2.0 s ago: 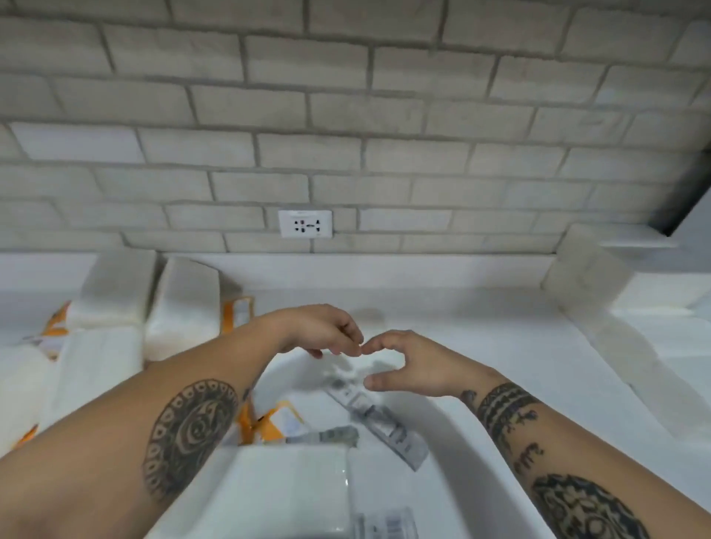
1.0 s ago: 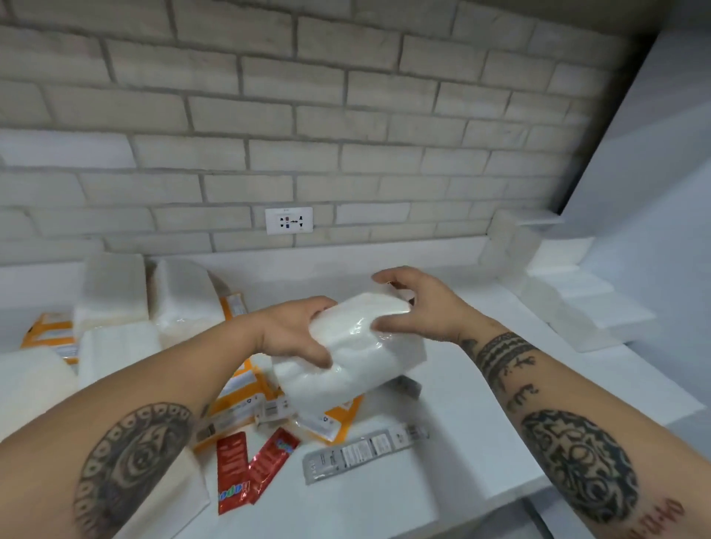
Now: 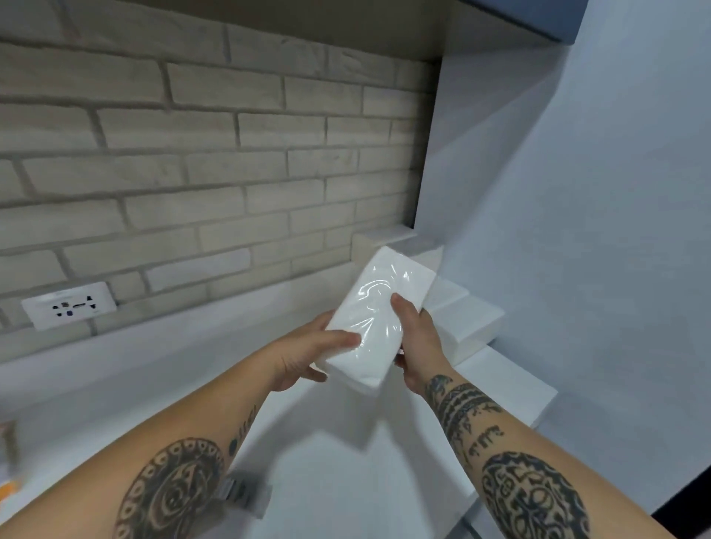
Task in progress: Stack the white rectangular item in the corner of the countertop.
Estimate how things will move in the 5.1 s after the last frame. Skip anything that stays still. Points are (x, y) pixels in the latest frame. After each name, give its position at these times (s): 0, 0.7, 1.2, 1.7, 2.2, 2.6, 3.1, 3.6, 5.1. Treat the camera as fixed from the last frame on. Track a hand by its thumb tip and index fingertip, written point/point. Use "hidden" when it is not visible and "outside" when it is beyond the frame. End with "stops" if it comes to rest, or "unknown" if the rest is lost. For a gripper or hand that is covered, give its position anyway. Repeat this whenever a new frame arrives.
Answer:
white wrapped tissue pack: (375, 319) (436, 283) (440, 276) (433, 274) stops
left hand: (359, 338)/(359, 317) (426, 275)/(408, 297) (423, 275)/(399, 275) (415, 277)/(399, 271) (378, 280)/(375, 278) (254, 306)/(260, 303) outside outside outside
right hand: (392, 299)/(391, 301) (463, 258)/(445, 284) (430, 277)/(448, 264) (442, 281)/(436, 263) (437, 272)/(433, 250) (301, 296)/(293, 284) outside outside outside

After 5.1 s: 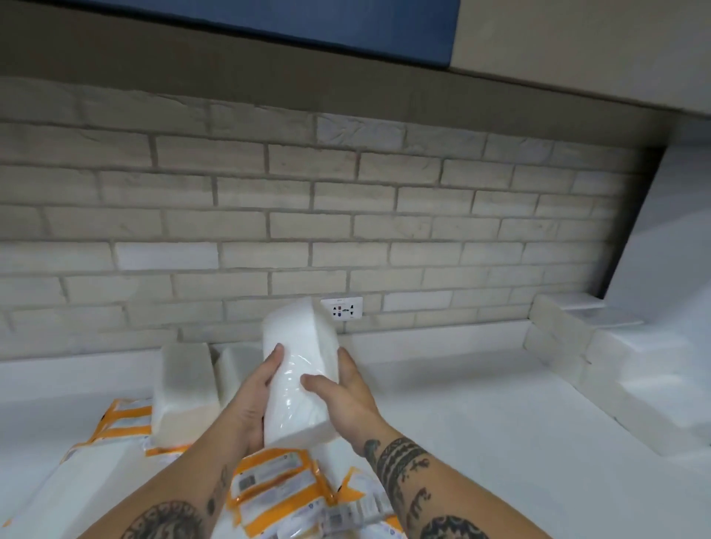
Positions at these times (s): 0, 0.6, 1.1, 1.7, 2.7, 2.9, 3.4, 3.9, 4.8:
white wrapped tissue pack: (300, 374) (469, 374) (614, 362) (681, 383) (665, 382) (668, 383) (698, 375) stops
white wrapped tissue pack: (72, 489) (72, 489) (72, 489) (72, 489) (72, 489) (72, 489) (72, 489) (72, 489) (205, 408)
left hand: (287, 346)/(317, 373) (483, 357)/(474, 352) (623, 360)/(607, 355) (680, 357)/(664, 362) (662, 360)/(640, 373) (653, 362)/(648, 373) (480, 345)/(479, 349) (186, 440)/(172, 423) (221, 395)/(209, 397)
right hand: (303, 375)/(338, 345) (491, 348)/(493, 343) (656, 336)/(652, 348) outside (690, 370)/(698, 365) (693, 367)/(701, 363) (507, 346)/(498, 336) (278, 440)/(266, 428) (259, 394)/(271, 381)

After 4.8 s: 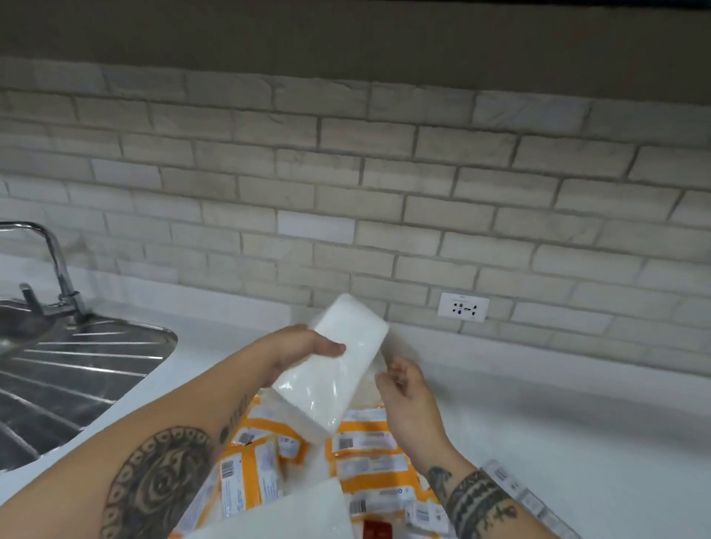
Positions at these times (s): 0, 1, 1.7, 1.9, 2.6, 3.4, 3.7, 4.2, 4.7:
white wrapped tissue pack: (331, 365) (683, 399) outside outside outside stops
left hand: (344, 357)/(333, 356) (634, 315)/(628, 373) outside outside outside outside outside (453, 336)/(453, 328) (317, 340)/(285, 353)
right hand: (376, 367)/(388, 359) (692, 444)/(694, 371) outside outside outside outside outside (510, 341)/(513, 321) (375, 371)/(378, 351)

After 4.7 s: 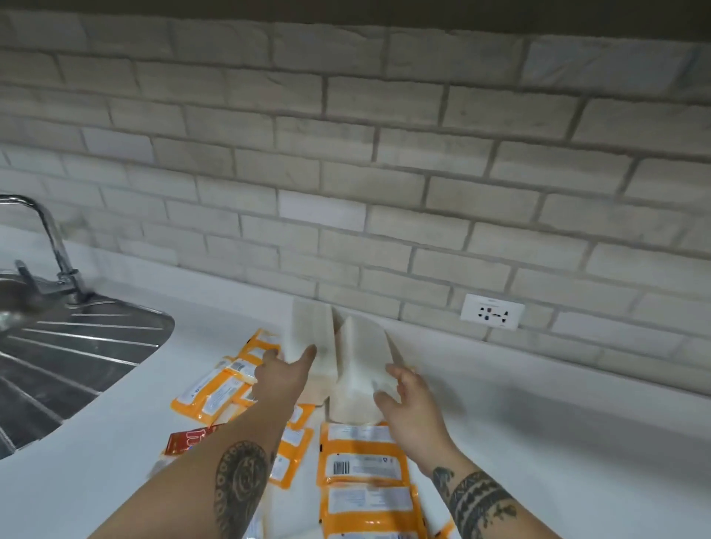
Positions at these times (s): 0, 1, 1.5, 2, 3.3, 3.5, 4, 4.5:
white wrapped tissue pack: (310, 347) (399, 292) (633, 357) outside outside outside outside outside
left hand: (314, 344)/(280, 354) (379, 325)/(368, 290) (615, 366)/(586, 340) outside outside outside outside outside
right hand: (377, 390)/(383, 364) (391, 264)/(398, 296) (615, 350)/(623, 351) outside outside outside outside outside

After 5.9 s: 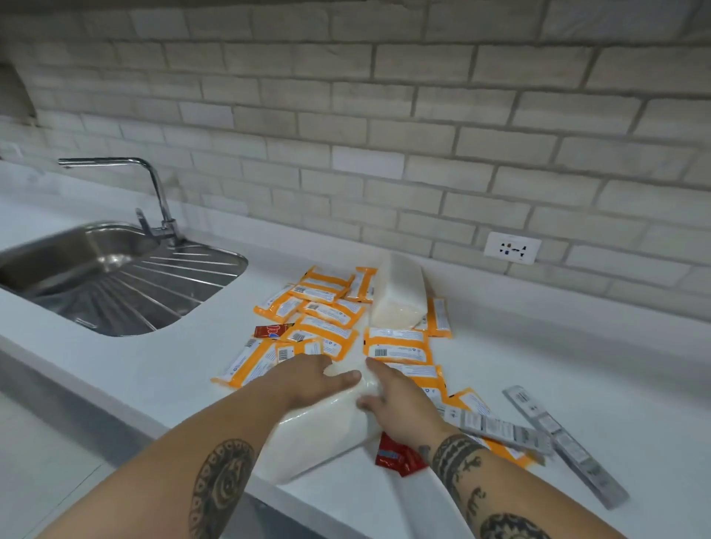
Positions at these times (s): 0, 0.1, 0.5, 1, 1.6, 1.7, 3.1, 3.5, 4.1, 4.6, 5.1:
white wrapped tissue pack: (320, 425) (336, 416) (448, 337) outside outside outside outside outside outside stops
white wrapped tissue pack: (399, 291) (399, 291) (399, 291) (399, 291) (399, 291) (399, 291) (399, 291) (399, 291) (399, 291) (415, 291) (401, 293)
left hand: (359, 372)/(334, 364) (376, 388)/(358, 361) (466, 320)/(452, 306) outside outside outside outside outside outside/(701, 267) (444, 274)/(427, 263) (413, 299)/(387, 272)
right hand: (356, 395)/(368, 352) (374, 377)/(384, 340) (515, 298)/(543, 286) outside outside outside outside outside outside (497, 292)/(498, 279) (464, 309)/(465, 298)

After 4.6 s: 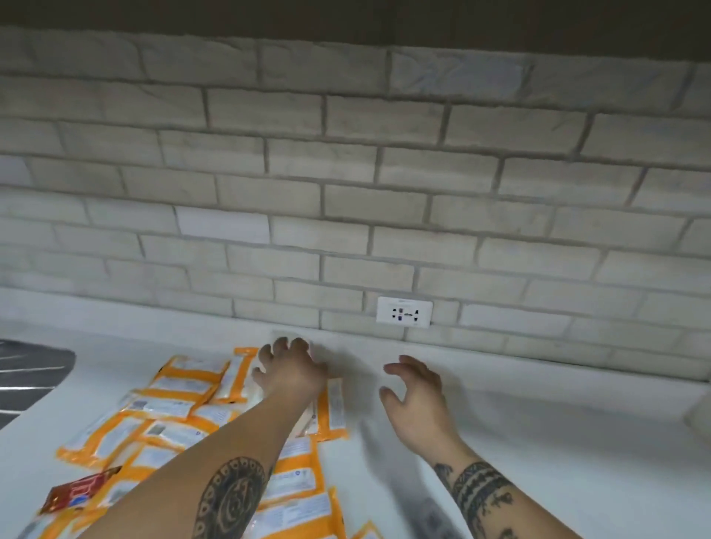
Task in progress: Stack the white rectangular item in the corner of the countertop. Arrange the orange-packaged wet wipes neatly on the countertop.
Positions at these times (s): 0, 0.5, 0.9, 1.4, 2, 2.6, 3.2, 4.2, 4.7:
white wrapped tissue pack: (295, 383) (284, 382) (334, 360) (475, 377) outside outside outside outside hidden
left hand: (324, 363)/(305, 348) (292, 397)/(261, 359) (316, 358)/(323, 344) (470, 353)/(466, 336) outside outside outside outside (594, 440)/(576, 422)
right hand: (383, 387)/(384, 366) (349, 410)/(352, 390) (369, 352)/(355, 366) (500, 339)/(522, 358) outside outside outside outside (661, 420)/(660, 399)

